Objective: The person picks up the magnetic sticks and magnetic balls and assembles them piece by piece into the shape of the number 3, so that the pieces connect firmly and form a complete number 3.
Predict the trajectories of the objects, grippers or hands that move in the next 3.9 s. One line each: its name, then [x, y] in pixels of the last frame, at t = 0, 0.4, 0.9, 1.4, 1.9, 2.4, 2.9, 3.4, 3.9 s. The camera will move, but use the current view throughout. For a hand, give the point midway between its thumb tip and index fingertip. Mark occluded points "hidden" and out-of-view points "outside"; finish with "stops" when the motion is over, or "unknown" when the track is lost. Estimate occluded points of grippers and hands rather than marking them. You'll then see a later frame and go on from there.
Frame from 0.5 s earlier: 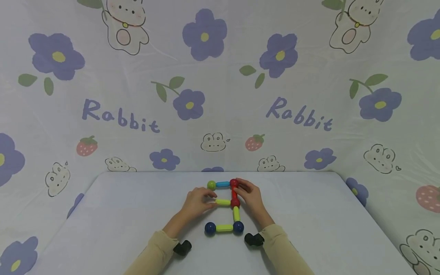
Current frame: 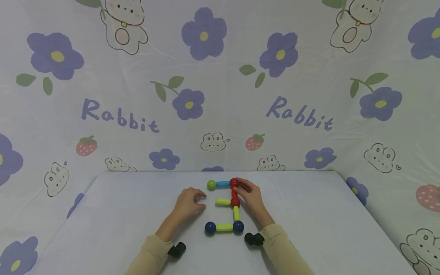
red magnetic ball: hidden hidden hidden [180, 209] [192, 202] [203, 200] [208, 199] stops
left hand: [211, 196] [205, 198] [200, 201] [195, 204] [204, 196] [213, 194] [218, 194] [220, 195] [220, 197]

